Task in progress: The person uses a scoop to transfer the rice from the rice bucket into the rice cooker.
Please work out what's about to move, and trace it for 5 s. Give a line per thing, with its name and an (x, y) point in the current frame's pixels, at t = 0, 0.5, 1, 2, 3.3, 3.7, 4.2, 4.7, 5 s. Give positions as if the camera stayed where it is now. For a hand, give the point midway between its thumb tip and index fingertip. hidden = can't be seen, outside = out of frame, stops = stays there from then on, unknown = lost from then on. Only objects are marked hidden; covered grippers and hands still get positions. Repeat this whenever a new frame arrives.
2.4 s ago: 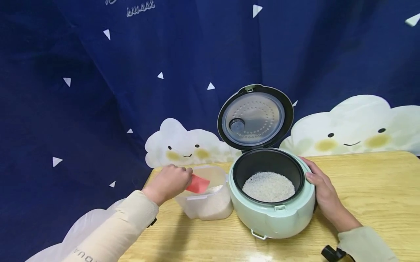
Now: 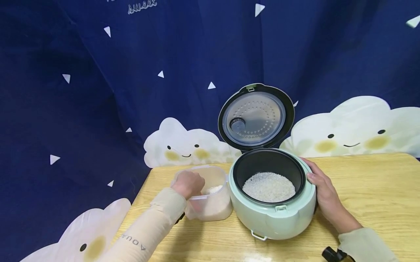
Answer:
pink plastic rice scoop: (196, 202) (195, 206) (198, 205) (201, 206) (206, 202) (211, 199) (213, 198) (216, 195) (214, 191)
left hand: (197, 192) (198, 193) (199, 193) (201, 193) (206, 194) (207, 190) stops

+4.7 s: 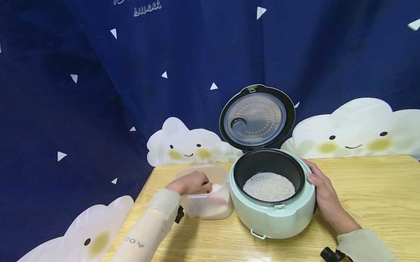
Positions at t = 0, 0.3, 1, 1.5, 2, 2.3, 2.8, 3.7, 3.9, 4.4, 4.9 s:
pink plastic rice scoop: (217, 194) (215, 190) (212, 185) (212, 179) (211, 179) (210, 179) (208, 179) (216, 167) (224, 165) (242, 163) (251, 160)
left hand: (208, 188) (207, 188) (202, 186) (198, 183) (198, 181) (197, 181) (195, 181) (202, 169) (210, 167) (230, 162) (237, 158)

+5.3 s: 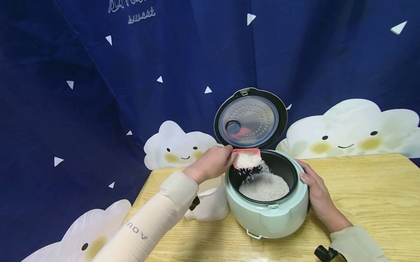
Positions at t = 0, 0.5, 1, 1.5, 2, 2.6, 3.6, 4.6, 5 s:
pink plastic rice scoop: (247, 158) (249, 155) (250, 156) (232, 154) (209, 161) (194, 176) (192, 189) hidden hidden
left hand: (235, 158) (237, 159) (238, 157) (220, 157) (196, 163) (181, 175) (183, 185) (194, 187) (195, 189)

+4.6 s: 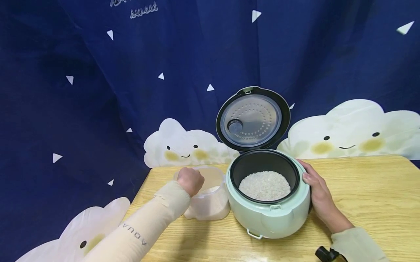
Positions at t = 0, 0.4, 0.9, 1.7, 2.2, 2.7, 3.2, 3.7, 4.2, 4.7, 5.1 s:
pink plastic rice scoop: hidden hidden (195, 197) (198, 194) (199, 195) (202, 197) (208, 196) (210, 195) (211, 193) stops
left hand: (195, 186) (195, 188) (194, 191) (196, 193) (197, 193) (201, 194) (203, 191) stops

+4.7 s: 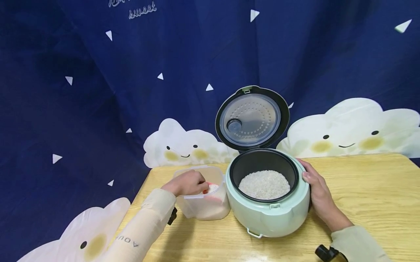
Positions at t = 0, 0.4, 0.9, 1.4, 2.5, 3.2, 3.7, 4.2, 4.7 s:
pink plastic rice scoop: (211, 191) (212, 190) (209, 191) (208, 187) (207, 179) (216, 171) (239, 164) (247, 165) (251, 159)
left hand: (207, 189) (205, 190) (200, 193) (196, 190) (194, 185) (202, 175) (223, 166) (233, 165) (239, 163)

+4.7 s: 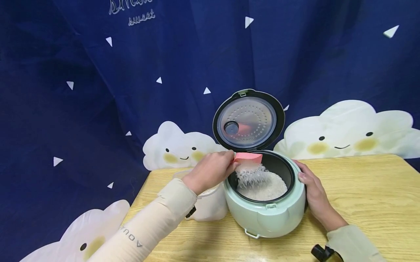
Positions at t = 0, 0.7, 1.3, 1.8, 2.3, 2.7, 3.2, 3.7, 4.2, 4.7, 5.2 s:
pink plastic rice scoop: (248, 160) (242, 158) (216, 157) (202, 161) (186, 169) (185, 174) (189, 178) (189, 187) (189, 192) (191, 194) hidden
left hand: (236, 164) (229, 161) (204, 163) (189, 166) (174, 173) (174, 176) (178, 180) (179, 186) (183, 190) (188, 193) (191, 193)

